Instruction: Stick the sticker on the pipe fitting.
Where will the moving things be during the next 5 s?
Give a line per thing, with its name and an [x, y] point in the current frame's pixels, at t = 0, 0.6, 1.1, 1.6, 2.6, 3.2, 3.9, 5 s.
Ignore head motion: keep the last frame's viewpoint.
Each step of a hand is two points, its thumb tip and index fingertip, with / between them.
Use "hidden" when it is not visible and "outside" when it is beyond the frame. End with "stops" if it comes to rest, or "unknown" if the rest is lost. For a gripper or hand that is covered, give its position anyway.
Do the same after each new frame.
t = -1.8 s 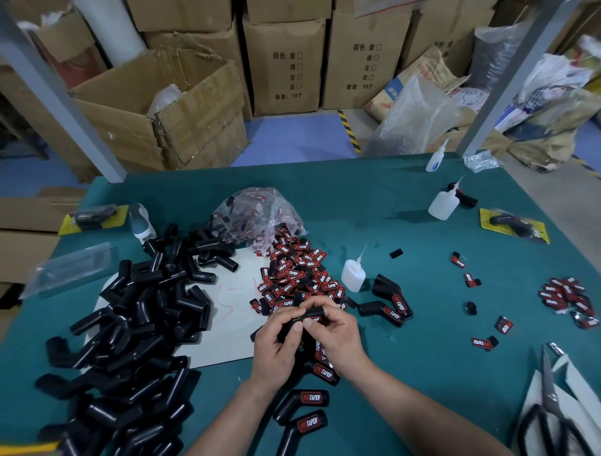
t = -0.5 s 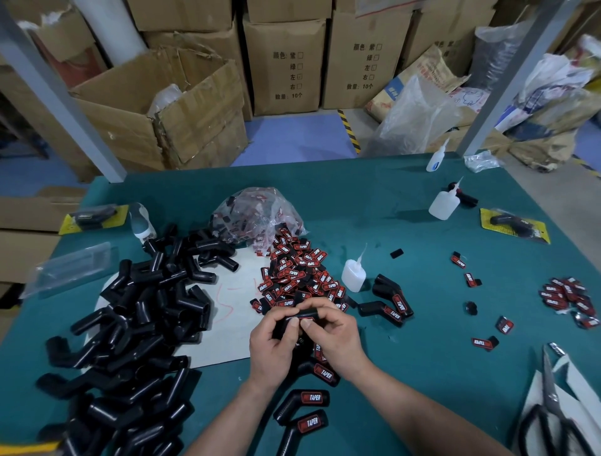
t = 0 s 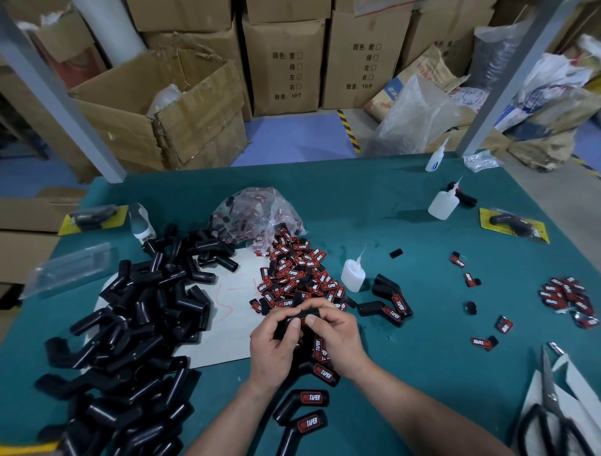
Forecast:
right hand: [305, 314]/[304, 326] [305, 314]/[306, 330] [315, 303]/[300, 309] [312, 307]/[310, 321] [301, 317]/[302, 330] [301, 319]/[301, 321] [314, 309]/[305, 325] [310, 307]/[306, 320]

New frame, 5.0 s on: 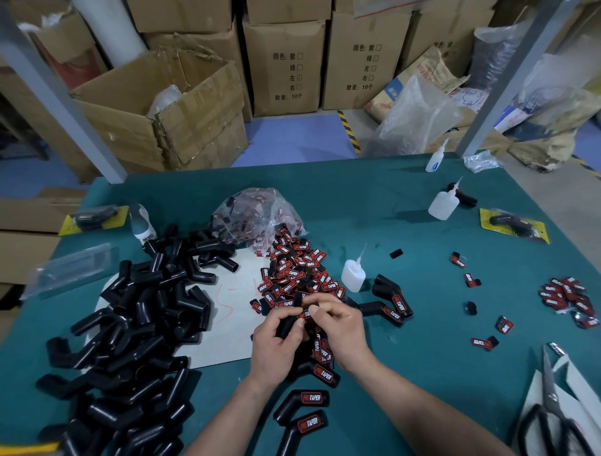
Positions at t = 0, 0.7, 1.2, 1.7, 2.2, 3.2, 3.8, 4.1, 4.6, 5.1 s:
right hand: [310, 308]/[306, 320] [314, 308]/[312, 316] [312, 310]/[314, 317] [306, 315]/[306, 323] [314, 307]/[316, 322] [310, 308]/[309, 318] [315, 307]/[313, 322] [311, 306]/[306, 307] [307, 310]/[312, 323] [316, 312]/[319, 328]

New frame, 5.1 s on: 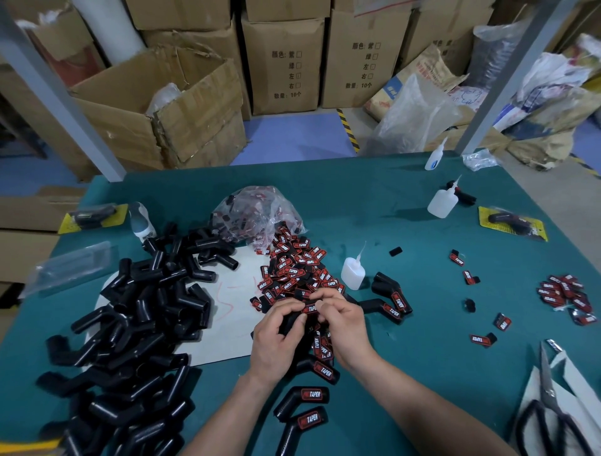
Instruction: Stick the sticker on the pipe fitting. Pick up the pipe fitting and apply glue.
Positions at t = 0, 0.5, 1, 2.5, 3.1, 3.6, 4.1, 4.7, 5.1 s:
black pipe fitting with red sticker: [298, 312] [291, 307] [297, 311] [341, 329] [348, 339] stops
black angled pipe fitting: hidden hidden hidden hidden [203, 317] [281, 303] [279, 307] stops
white glue bottle with needle nozzle: [353, 273] [353, 273] [353, 273] [353, 273] [353, 273] [353, 273] [353, 273] [340, 291] [365, 275]
left hand: [303, 313]/[305, 299] [287, 305]/[291, 297] [300, 312]/[304, 303] [306, 320]/[307, 313] unknown
right hand: [316, 309]/[319, 325] [305, 310]/[304, 293] [311, 306]/[308, 298] [338, 328]/[328, 315] [204, 305]/[211, 295] [307, 310]/[305, 301] [350, 283]/[376, 256] [330, 299]/[342, 275] [361, 279]/[361, 274]

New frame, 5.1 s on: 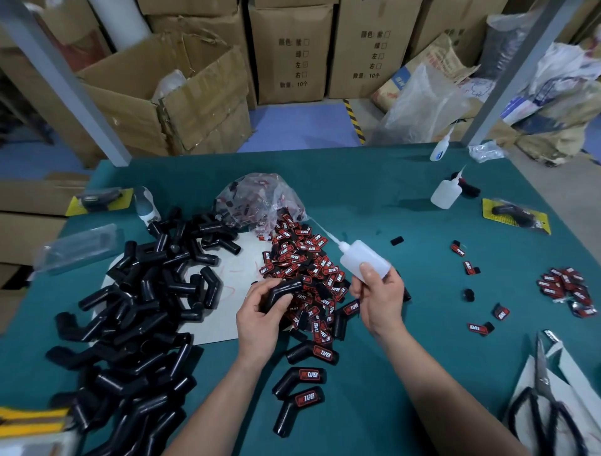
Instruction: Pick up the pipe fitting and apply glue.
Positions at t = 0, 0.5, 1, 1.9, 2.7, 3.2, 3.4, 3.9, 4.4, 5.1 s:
black angled pipe fitting: [279, 291] [282, 288] [280, 289] [252, 281] stops
black angled pipe fitting: [213, 285] [213, 285] [213, 285] [284, 295] [275, 280] [289, 288] [289, 289] [291, 293] stops
white glue bottle with needle nozzle: [364, 261] [367, 264] [339, 276] [326, 291] [360, 263] [373, 262] [372, 268] [370, 274] stops
left hand: [288, 294]/[280, 279] [288, 295]/[280, 279] [281, 294]/[275, 283] [296, 293]/[287, 282] [279, 286]/[273, 280] [283, 288]/[287, 277] [291, 298]/[288, 276] [296, 300]/[290, 281] stops
right hand: [361, 265]/[361, 260] [367, 262]/[362, 266] [332, 283]/[341, 272] [320, 297]/[325, 281] [346, 271]/[359, 258] [373, 258]/[369, 259] [373, 264]/[370, 268] [370, 271]/[374, 277] stops

